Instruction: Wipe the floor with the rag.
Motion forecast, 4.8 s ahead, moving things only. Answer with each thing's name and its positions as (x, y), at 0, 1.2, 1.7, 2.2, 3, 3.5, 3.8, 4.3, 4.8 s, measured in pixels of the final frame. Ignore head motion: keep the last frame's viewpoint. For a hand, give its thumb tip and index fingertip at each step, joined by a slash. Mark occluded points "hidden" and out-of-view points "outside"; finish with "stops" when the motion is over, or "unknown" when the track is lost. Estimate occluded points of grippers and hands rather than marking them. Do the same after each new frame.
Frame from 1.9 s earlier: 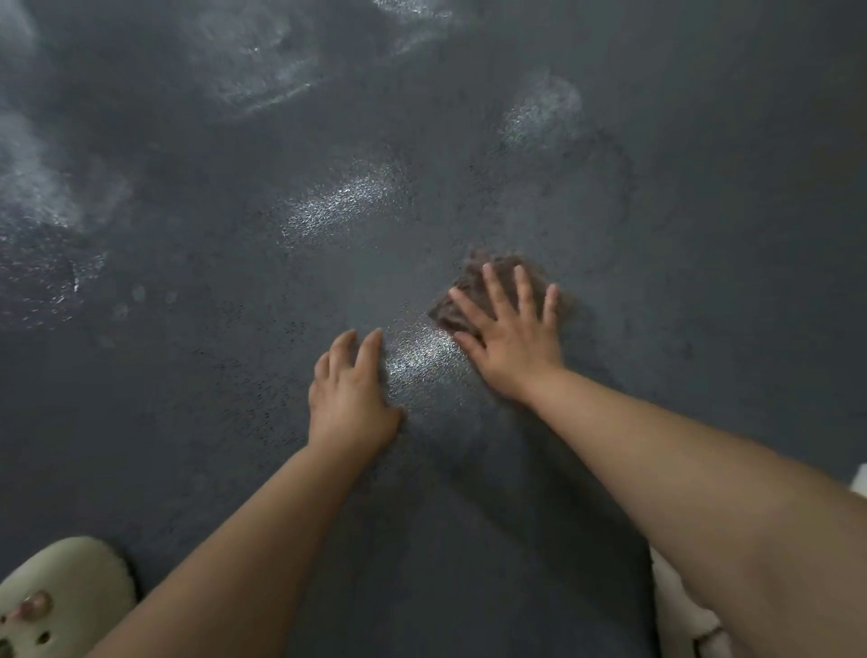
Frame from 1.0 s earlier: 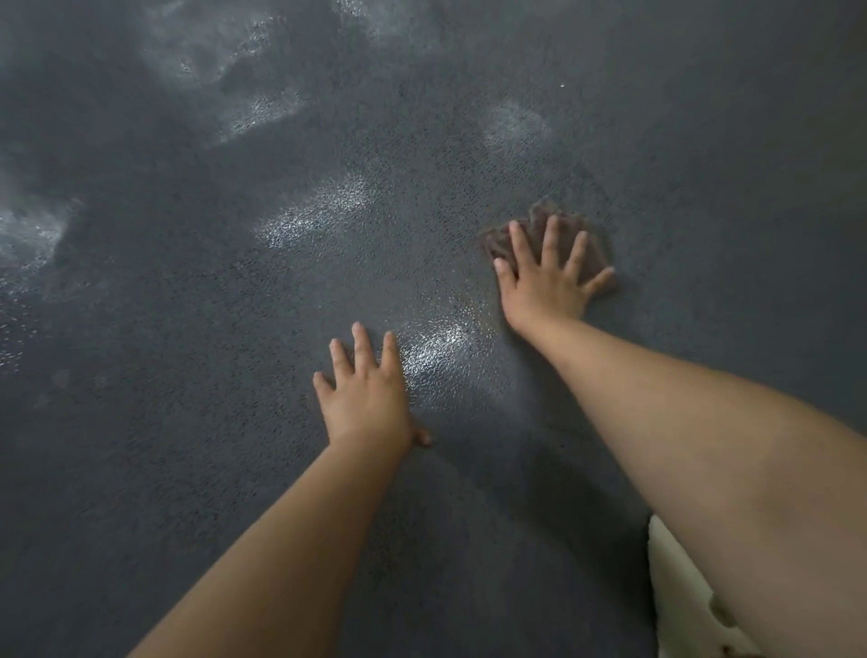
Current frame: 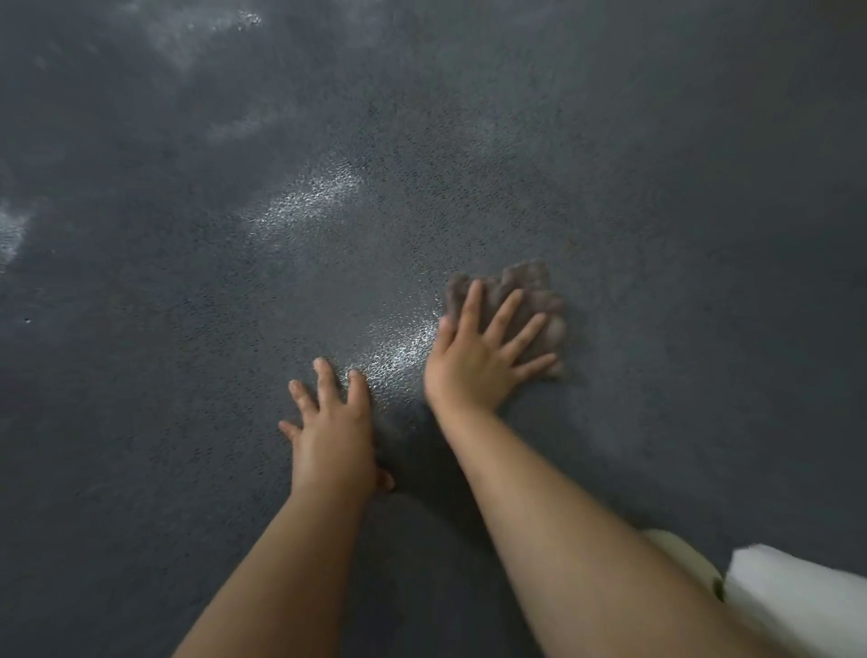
brown rag: (509, 315) (563, 272) (615, 376) (443, 465) (204, 451) (411, 350) (253, 427) (593, 417) (516, 408)
left hand: (390, 470)/(351, 362) (392, 476)/(351, 362) (391, 470)/(361, 378) (356, 626)/(311, 510) (362, 646)/(319, 525) (362, 647)/(313, 513) (363, 651)/(315, 517) (370, 648)/(313, 510) (371, 646)/(312, 509)
right hand: (442, 320)/(469, 290) (505, 282)/(527, 243) (561, 373)/(592, 344) (385, 519)/(396, 464) (201, 507)/(159, 467) (350, 377)/(372, 326) (241, 485)/(213, 432) (545, 424)/(583, 393) (468, 433)/(487, 381)

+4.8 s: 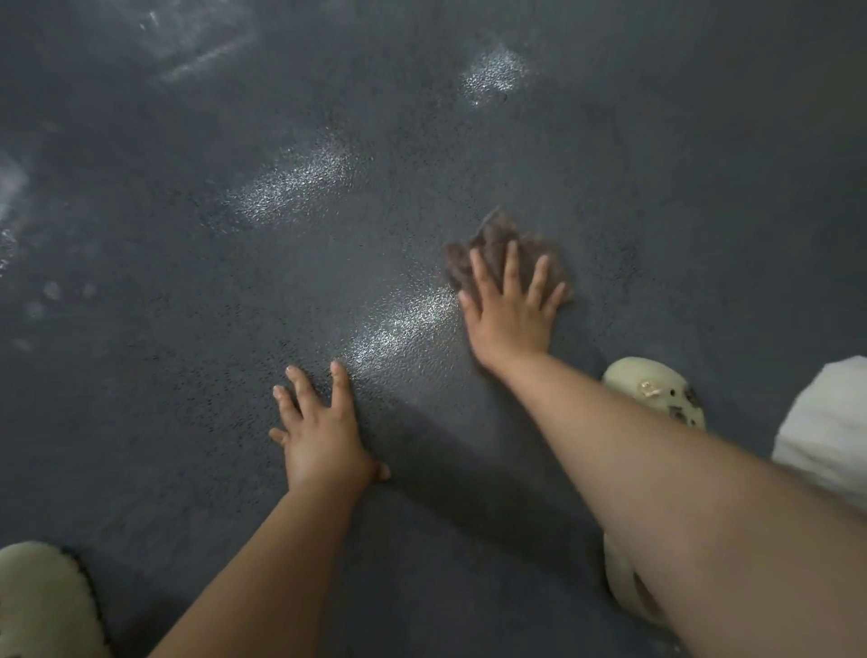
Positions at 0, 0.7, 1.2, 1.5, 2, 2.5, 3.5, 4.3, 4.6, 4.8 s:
brown rag: (505, 265) (455, 376) (305, 315) (219, 478) (212, 364) (60, 547) outside (202, 470) (98, 583) outside
left hand: (390, 463)/(331, 354) (378, 445)/(331, 356) (244, 525)/(152, 432) (220, 540)/(148, 448) (206, 562)/(128, 461) outside (67, 643)/outside outside outside outside
right hand: (464, 289)/(479, 246) (397, 414)/(418, 381) (294, 356)/(292, 308) (247, 544)/(225, 502) (225, 387)/(215, 337) (136, 551)/(114, 527) outside (239, 461)/(244, 407) (120, 589)/(136, 526) outside

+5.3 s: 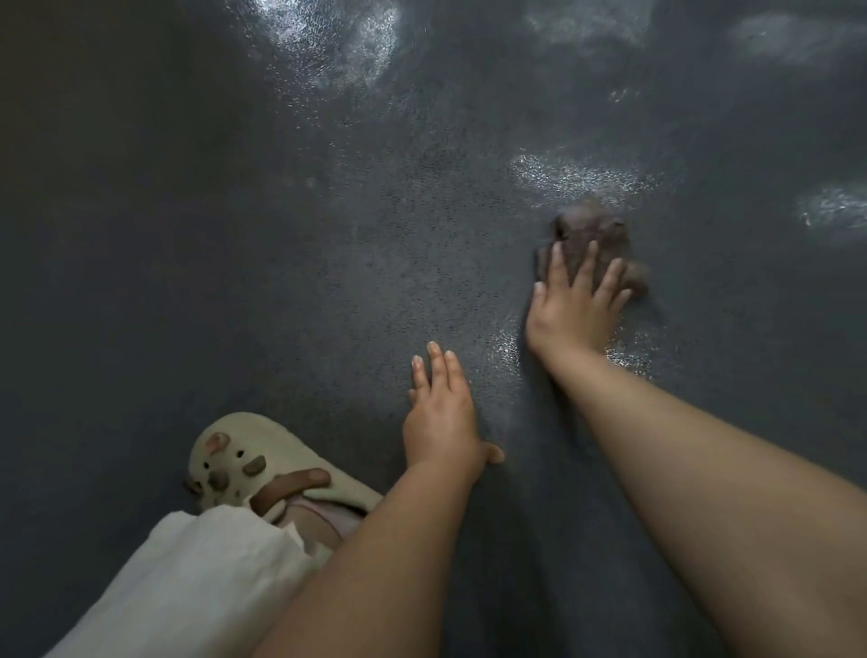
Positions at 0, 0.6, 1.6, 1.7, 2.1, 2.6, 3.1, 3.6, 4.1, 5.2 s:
brown rag: (589, 255) (420, 336) (418, 311) (418, 307) (421, 289) (270, 242) (373, 166) (230, 238) (164, 311) (112, 451)
left hand: (503, 443)/(440, 338) (476, 464)/(422, 382) (454, 347)/(429, 287) (444, 338)/(430, 280) (474, 300)/(441, 249) (313, 222)/(274, 205) (406, 184)/(399, 144) (278, 232)/(242, 202) (200, 300)/(170, 275) (149, 411)/(112, 422)
right hand: (541, 280)/(561, 241) (553, 391)/(537, 379) (497, 323)/(487, 305) (498, 307)/(489, 290) (483, 300)/(495, 270) (464, 282)/(479, 244) (460, 285)/(477, 259) (385, 287)/(398, 245) (360, 319)/(379, 271) (358, 325)/(378, 278)

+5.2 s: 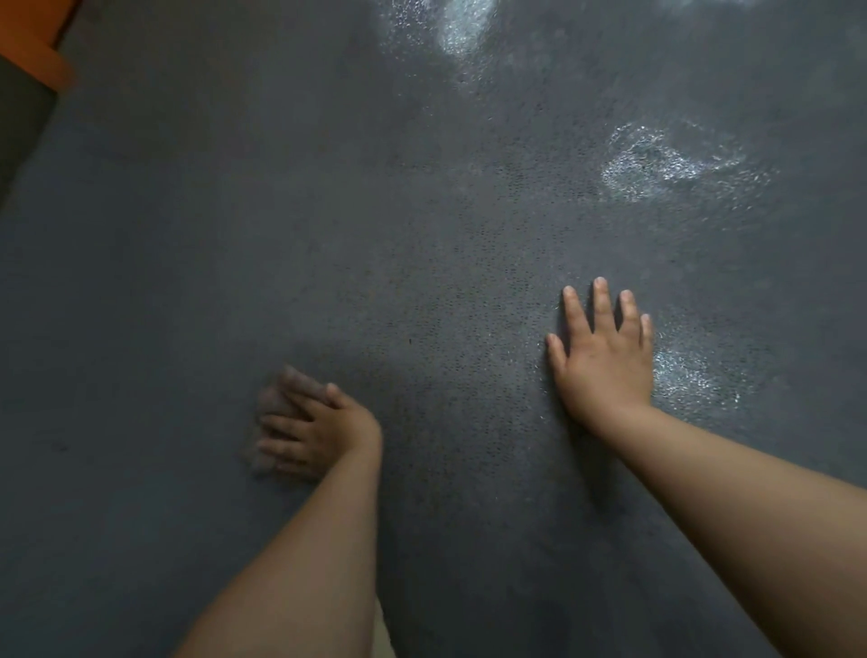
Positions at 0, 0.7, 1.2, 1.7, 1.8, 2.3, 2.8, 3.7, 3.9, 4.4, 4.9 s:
brown rag: (291, 423) (351, 335) (635, 408) (627, 406) (620, 395) (826, 268) (635, 264) (760, 353) (614, 418) outside (645, 440)
left hand: (326, 390)/(288, 394) (391, 323)/(355, 303) (696, 479)/(672, 445) (533, 479)/(504, 358) (536, 473)/(495, 355) (546, 450)/(499, 343) (547, 448)/(486, 332) (560, 526)/(515, 404) stops
right hand: (550, 332)/(573, 283) (593, 349)/(584, 313) (751, 358)/(746, 339) (582, 474)/(568, 427) (585, 458)/(565, 419) (744, 242)/(850, 210) (586, 280)/(588, 233) (692, 361)/(730, 319) (565, 457)/(569, 413) (860, 441)/outside (615, 500)/(610, 457)

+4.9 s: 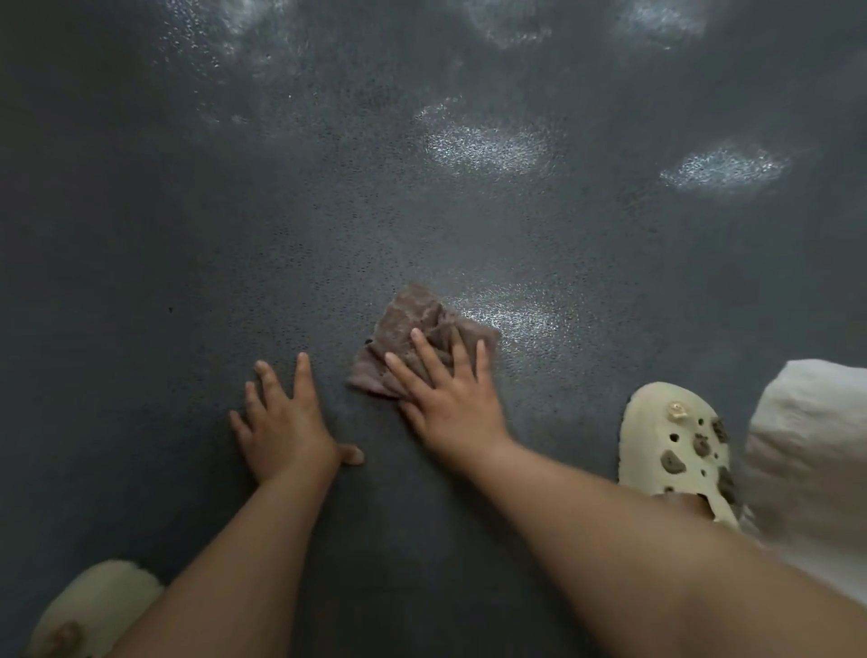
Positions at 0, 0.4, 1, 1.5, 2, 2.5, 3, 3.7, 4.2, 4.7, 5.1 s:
brown rag: (423, 347) (501, 293) (233, 396) (182, 255) (51, 270) (7, 335) (19, 284) (170, 358) (122, 540) (372, 324) (306, 498)
left hand: (362, 444)/(294, 344) (349, 443)/(292, 353) (205, 514)/(108, 424) (207, 505)/(115, 426) (139, 534)/(13, 484) (135, 532)/(8, 486) (133, 531)/(17, 483) (119, 590)/(61, 549) (96, 599)/(42, 570) (296, 564)/(228, 496) (290, 558)/(227, 494)
right hand: (404, 404)/(403, 373) (455, 306)/(477, 271) (236, 439)/(229, 413) (144, 290)/(149, 247) (9, 314)/(3, 269) outside outside (150, 397)/(142, 352) (137, 634)/(132, 586) (357, 370)/(350, 325) (319, 595)/(300, 552)

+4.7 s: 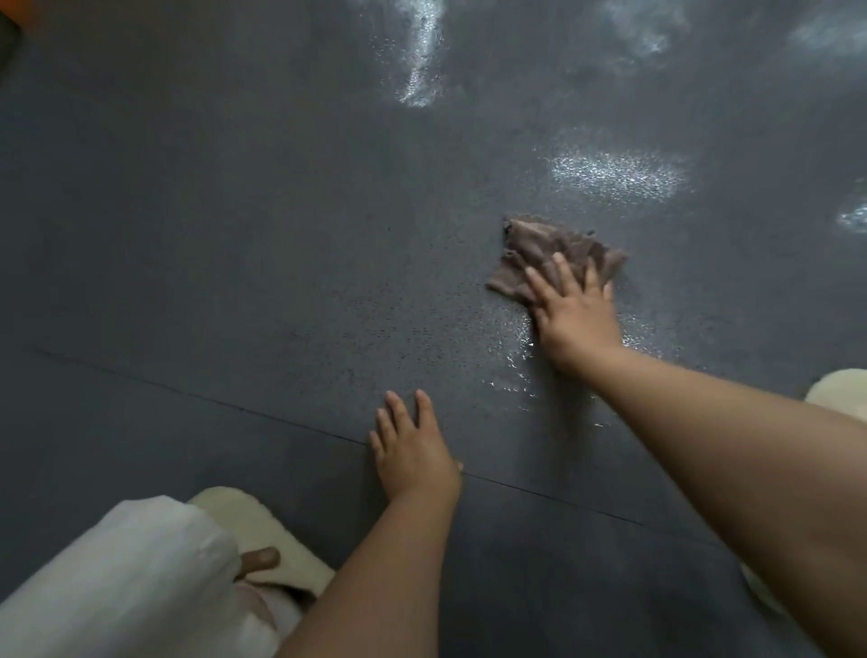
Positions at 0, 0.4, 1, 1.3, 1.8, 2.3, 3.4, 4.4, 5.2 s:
brown rag: (553, 263) (470, 400) (554, 314) (513, 436) (518, 450) (513, 450) outside (586, 583) (557, 502)
left hand: (455, 452)/(411, 382) (448, 447)/(407, 382) (457, 458)/(401, 382) (453, 454)/(405, 387) (479, 464)/(453, 445) (513, 479)/(472, 435) (564, 599)/(564, 614) (565, 610)/(550, 538) (593, 591)/(569, 574)
right hand: (532, 301)/(529, 264) (476, 478)/(455, 447) (529, 364)/(527, 320) (492, 514)/(491, 481) (562, 431)/(565, 416) (575, 426)/(561, 419) (709, 563)/(735, 567) (729, 639)/(675, 570) (613, 467)/(601, 445)

